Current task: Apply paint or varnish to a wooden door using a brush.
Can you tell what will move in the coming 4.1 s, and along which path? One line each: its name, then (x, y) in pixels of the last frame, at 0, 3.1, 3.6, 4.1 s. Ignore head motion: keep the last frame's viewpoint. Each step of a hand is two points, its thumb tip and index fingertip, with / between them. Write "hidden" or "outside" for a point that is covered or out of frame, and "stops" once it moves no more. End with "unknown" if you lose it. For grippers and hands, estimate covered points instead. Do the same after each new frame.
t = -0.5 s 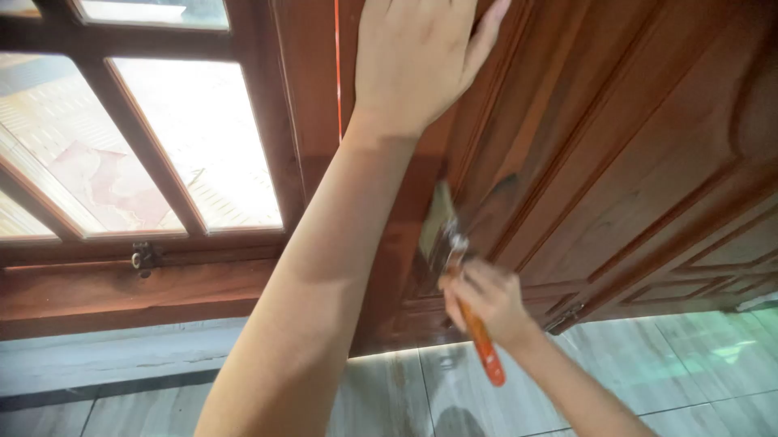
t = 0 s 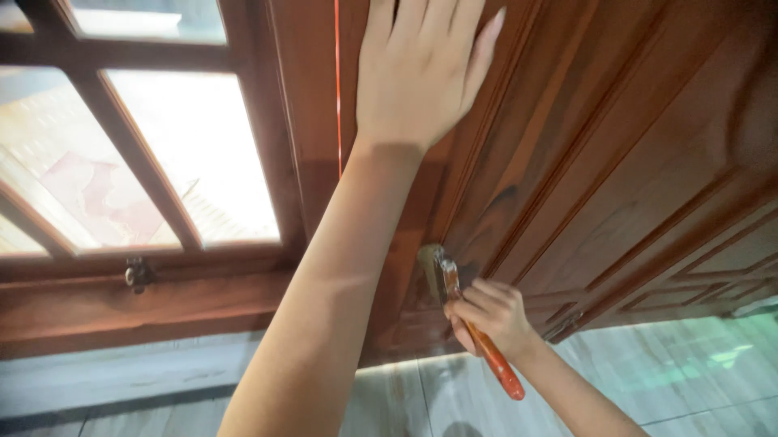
wide paintbrush with orange handle: (457, 303) (471, 337) (659, 106) (734, 95)
right hand: (461, 314)/(460, 314) (474, 332)/(467, 329) (668, 100)/(647, 94) (736, 95)/(708, 88)

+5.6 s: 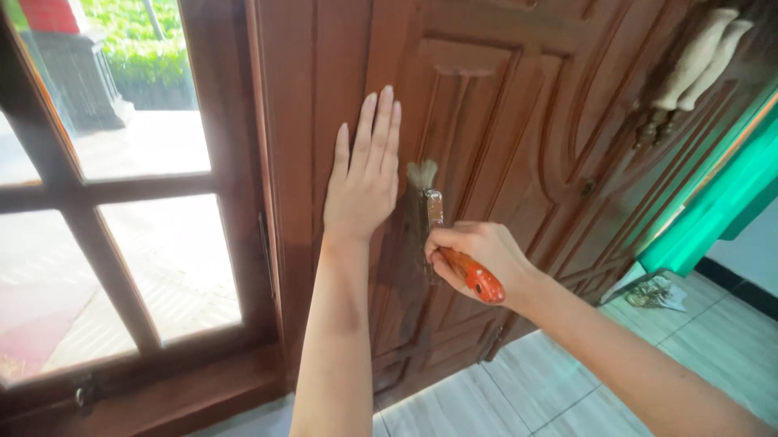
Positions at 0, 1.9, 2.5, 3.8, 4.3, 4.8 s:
wide paintbrush with orange handle: (442, 240) (448, 311) (601, 81) (485, 335) (450, 378) (474, 323)
left hand: (384, 158)/(389, 104) (410, 148)/(404, 127) (408, 146)/(397, 90) unknown
right hand: (438, 248)/(437, 245) (447, 317)/(441, 310) (597, 80)/(626, 12) (481, 347)/(489, 314) (448, 375)/(464, 359) (478, 324)/(497, 303)

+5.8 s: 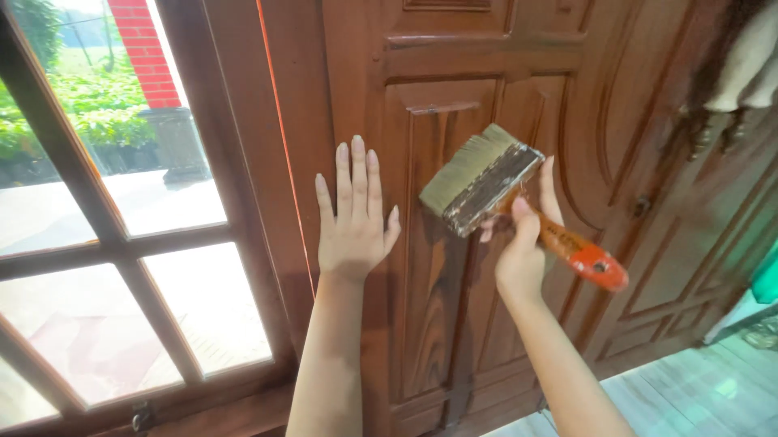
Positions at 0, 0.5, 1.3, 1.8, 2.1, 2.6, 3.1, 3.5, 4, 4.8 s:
wide paintbrush with orange handle: (512, 204) (513, 266) (558, 150) (585, 128) (559, 194) (561, 235) (592, 123) (598, 275) (578, 144) (578, 345)
left hand: (392, 206)/(365, 152) (400, 214)/(373, 161) (452, 202)/(439, 144) (468, 203)/(439, 139) (466, 205)/(436, 142) (469, 215)/(440, 153) (468, 212)/(439, 152) (465, 212)/(441, 149) (461, 213)/(438, 151) (486, 207)/(451, 148)
right hand: (518, 202)/(546, 158) (514, 266)/(527, 218) (548, 160)/(550, 118) (569, 132)/(594, 78) (554, 197)/(564, 158) (555, 244)/(559, 208) (585, 138)/(586, 87) (604, 294)/(591, 248) (573, 153)/(596, 112) (581, 345)/(583, 319)

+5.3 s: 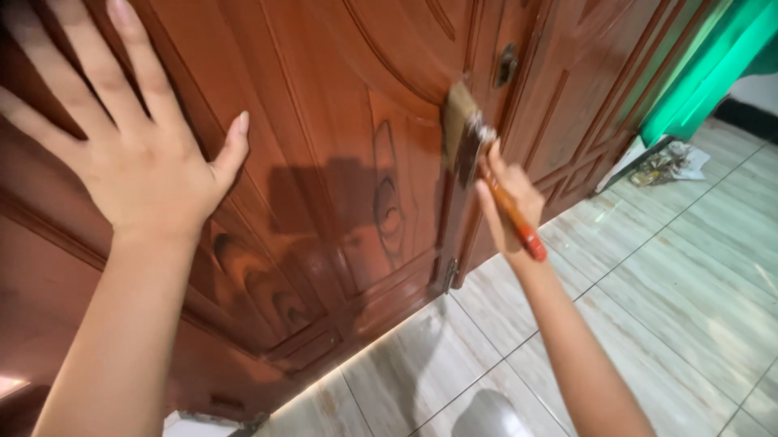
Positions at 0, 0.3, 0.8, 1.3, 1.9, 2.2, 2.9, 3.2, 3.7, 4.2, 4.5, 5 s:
wide paintbrush with orange handle: (486, 168) (471, 257) (410, 327) (426, 313) outside (327, 208) (378, 261) outside outside outside (452, 102) outside
left hand: (244, 118)/(114, 10) (247, 141)/(147, 53) (242, 135)/(165, 78) (179, 76)/(118, 18) (199, 128)/(73, 12) (206, 111)/outside (201, 99)/outside (205, 115)/outside (199, 122)/(82, 3) (193, 116)/outside stops
right hand: (480, 186)/(491, 148) (465, 264)/(476, 239) (423, 326)/(422, 310) (437, 310)/(439, 287) (266, 14)/outside (328, 212)/(318, 152) (370, 257)/(364, 217) outside outside outside (451, 106)/(422, 42) outside

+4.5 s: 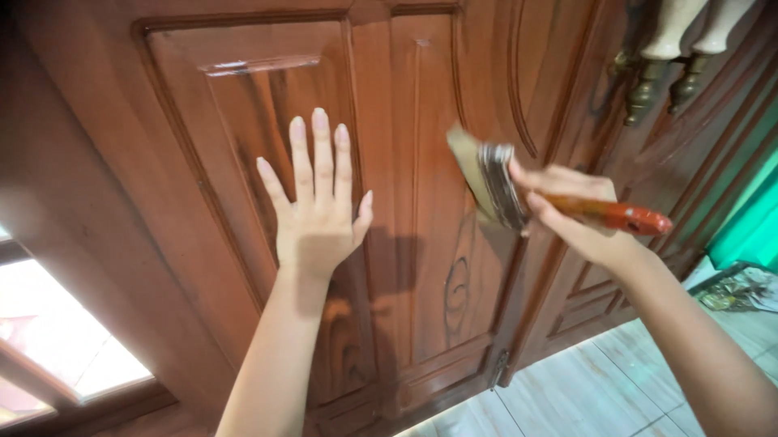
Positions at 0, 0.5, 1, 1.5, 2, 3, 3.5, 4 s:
wide paintbrush with orange handle: (535, 198) (518, 142) (493, 179) (485, 268) (469, 302) (495, 338) (425, 408) (524, 359)
right hand: (534, 201)/(518, 162) (516, 144)/(505, 95) (493, 178)/(484, 156) (486, 269)/(478, 263) (495, 295)/(485, 301) (493, 336)/(490, 328) (422, 415)/(420, 405) (525, 362)/(537, 340)

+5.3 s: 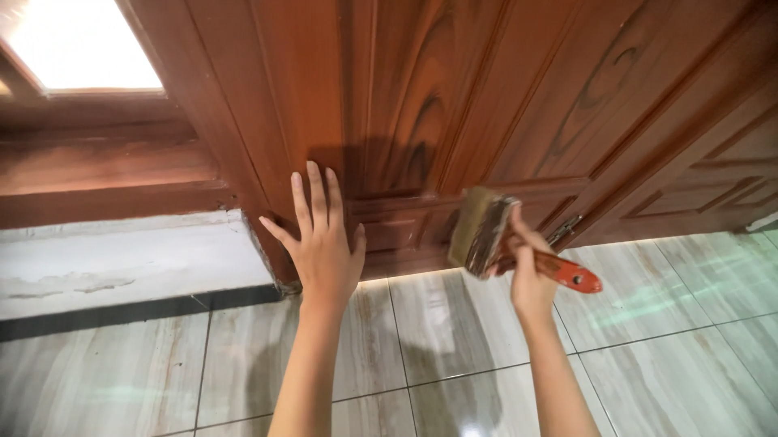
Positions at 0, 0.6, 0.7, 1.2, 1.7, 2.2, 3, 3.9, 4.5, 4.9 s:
wide paintbrush with orange handle: (511, 245) (453, 249) (461, 248) (368, 261) (432, 275) (427, 263) (411, 264) (372, 279) (361, 289) (359, 287)
left hand: (357, 228)/(327, 172) (355, 239)/(329, 183) (351, 238)/(329, 181) (323, 245)/(322, 184) (313, 254)/(313, 198) (307, 264)/(309, 211) (314, 262)/(308, 213) (308, 272)/(307, 217) (301, 274)/(303, 217) (301, 274)/(301, 215)
right hand: (515, 237)/(501, 216) (450, 249)/(449, 218) (455, 249)/(454, 220) (359, 268)/(352, 234) (439, 275)/(458, 250) (435, 264)/(430, 249) (405, 263)/(402, 257) (363, 290)/(353, 284) (361, 302)/(346, 299) (361, 300)/(343, 291)

